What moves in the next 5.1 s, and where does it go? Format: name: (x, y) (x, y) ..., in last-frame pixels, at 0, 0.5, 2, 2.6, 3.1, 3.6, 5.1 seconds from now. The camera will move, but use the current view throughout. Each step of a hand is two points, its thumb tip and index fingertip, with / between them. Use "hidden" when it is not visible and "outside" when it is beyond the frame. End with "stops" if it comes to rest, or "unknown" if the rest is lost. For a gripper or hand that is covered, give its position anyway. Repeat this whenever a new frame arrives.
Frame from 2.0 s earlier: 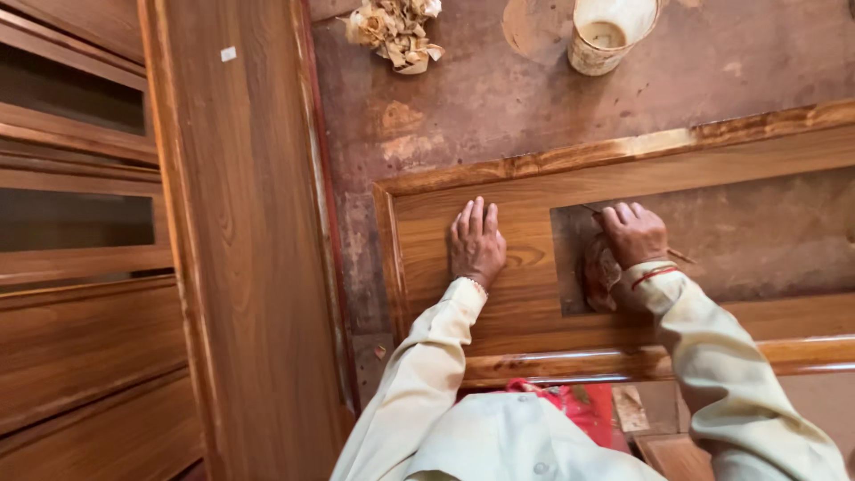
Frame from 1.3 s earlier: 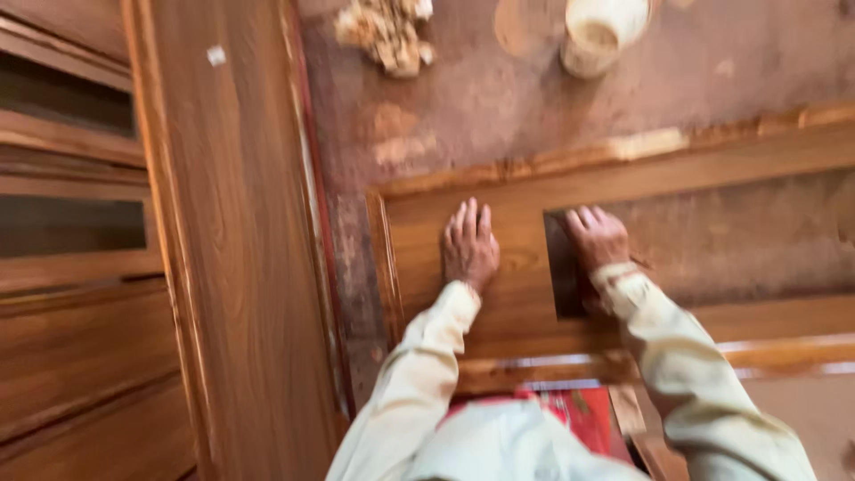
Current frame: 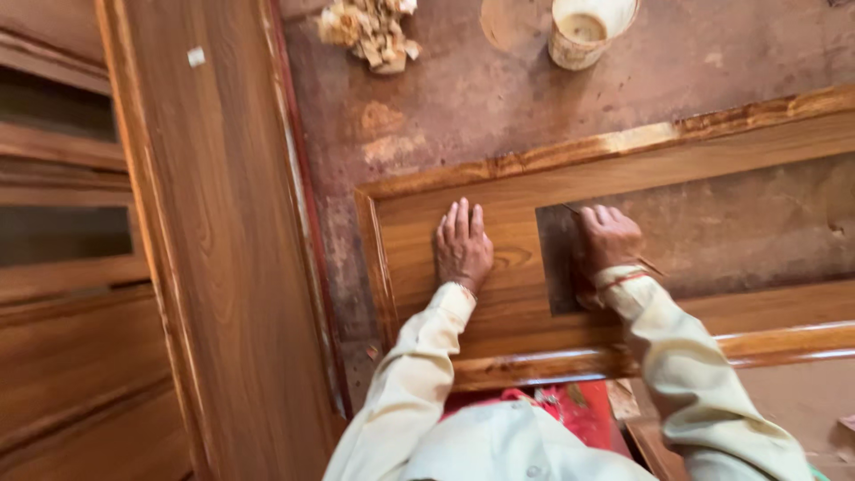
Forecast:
flat rusty metal scraper: (617, 242) hidden (691, 263) stops
reddish-stained polishing rag: (584, 281) (584, 281) (592, 256) (549, 245) (576, 263) hidden (591, 262)
right hand: (571, 227)/(575, 222) (575, 222)/(576, 218) (579, 267)/(604, 239) (528, 207)/(521, 218) (559, 224)/(554, 214) (543, 232)/(542, 232) (593, 218)/(584, 228)

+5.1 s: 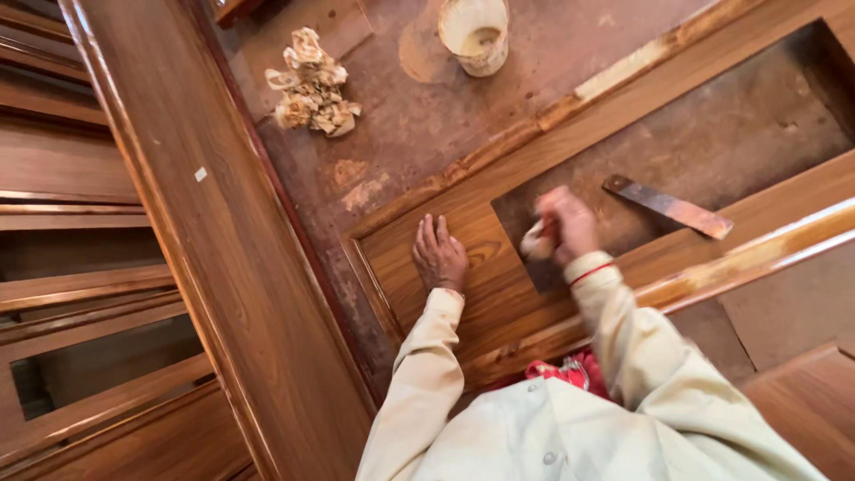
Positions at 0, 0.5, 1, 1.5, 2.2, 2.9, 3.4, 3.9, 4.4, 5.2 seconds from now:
reddish-stained polishing rag: (540, 237) (497, 218) (555, 175) (666, 109) (643, 152) (623, 116) (480, 49) (481, 28) (542, 48) (516, 231)
right hand: (552, 198)/(547, 209) (524, 191)/(523, 196) (570, 164)/(567, 172) (697, 90)/(691, 100) (659, 134)/(661, 125) (595, 76)/(597, 87) (484, 46)/(488, 39) (476, 30)/(482, 26) (543, 22)/(520, 9) (502, 208)/(500, 204)

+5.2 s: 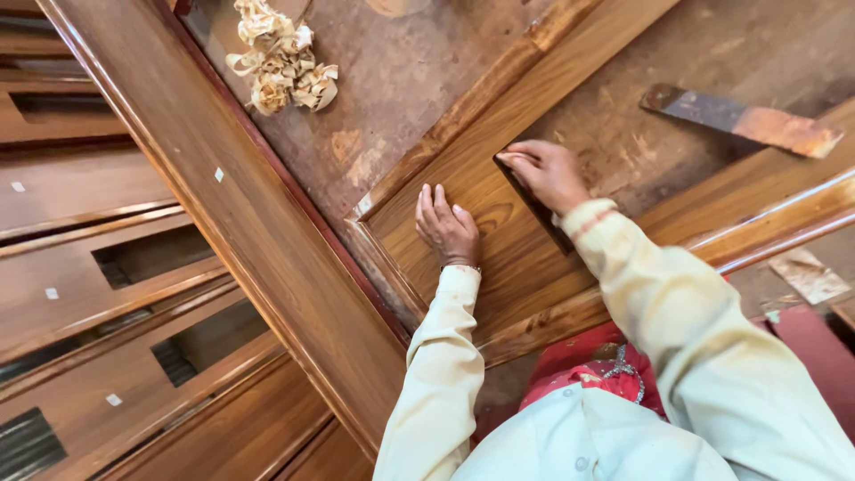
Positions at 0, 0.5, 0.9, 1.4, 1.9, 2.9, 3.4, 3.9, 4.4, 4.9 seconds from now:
reddish-stained polishing rag: (532, 187) (513, 184) (498, 181) (623, 104) outside (646, 39) (568, 95) (565, 105) hidden hidden
right hand: (510, 163)/(509, 156) (543, 206)/(536, 207) (502, 154)/(502, 150) (640, 89)/(655, 79) outside unknown

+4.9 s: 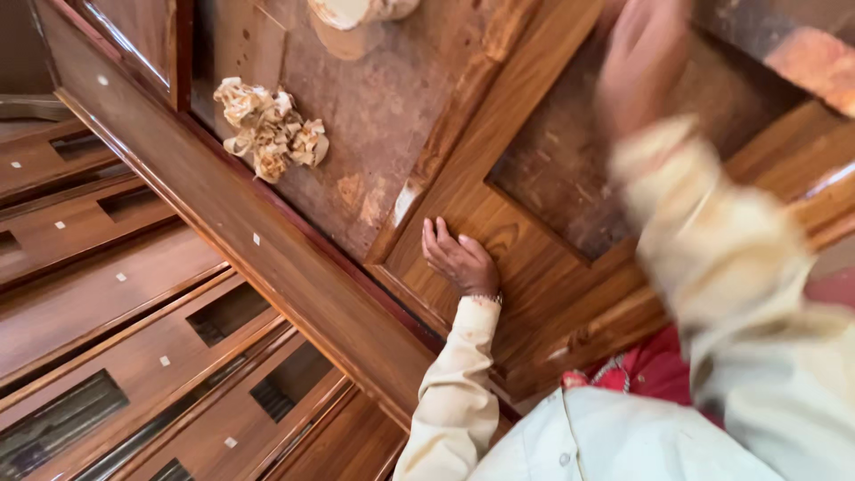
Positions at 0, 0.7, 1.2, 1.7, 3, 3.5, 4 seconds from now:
reddish-stained polishing rag: hidden (558, 185) (561, 178) hidden outside outside hidden
right hand: (587, 39)/(593, 10) (541, 181)/(531, 183) (500, 194)/(495, 187) (512, 206)/(515, 204) outside outside outside

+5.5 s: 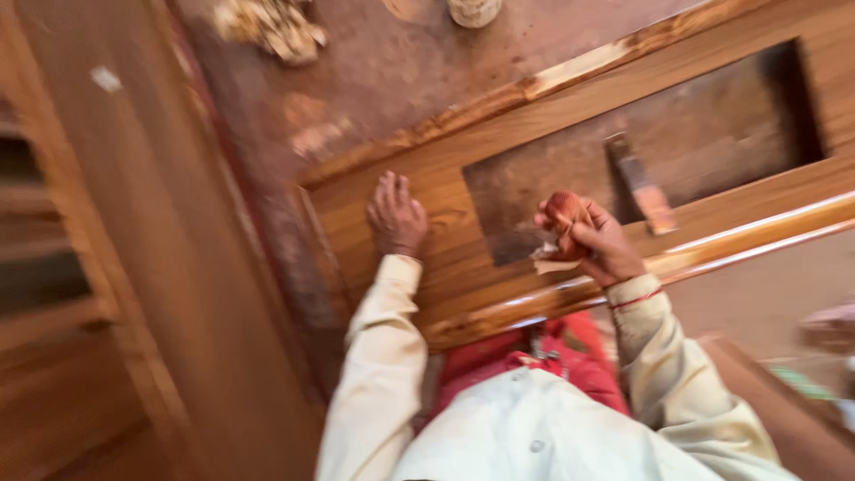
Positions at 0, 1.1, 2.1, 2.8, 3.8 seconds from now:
flat rusty metal scraper: (640, 184) (640, 184) (629, 167) (451, 346) (427, 401)
left hand: (414, 199)/(402, 175) (414, 201)/(406, 177) (446, 314)/(427, 295) (443, 311)/(465, 289) (415, 368)/(422, 353)
right hand: (579, 225)/(564, 203) (762, 153)/(765, 140) (615, 189)/(624, 155) (497, 333)/(486, 299) (555, 257)/(551, 247)

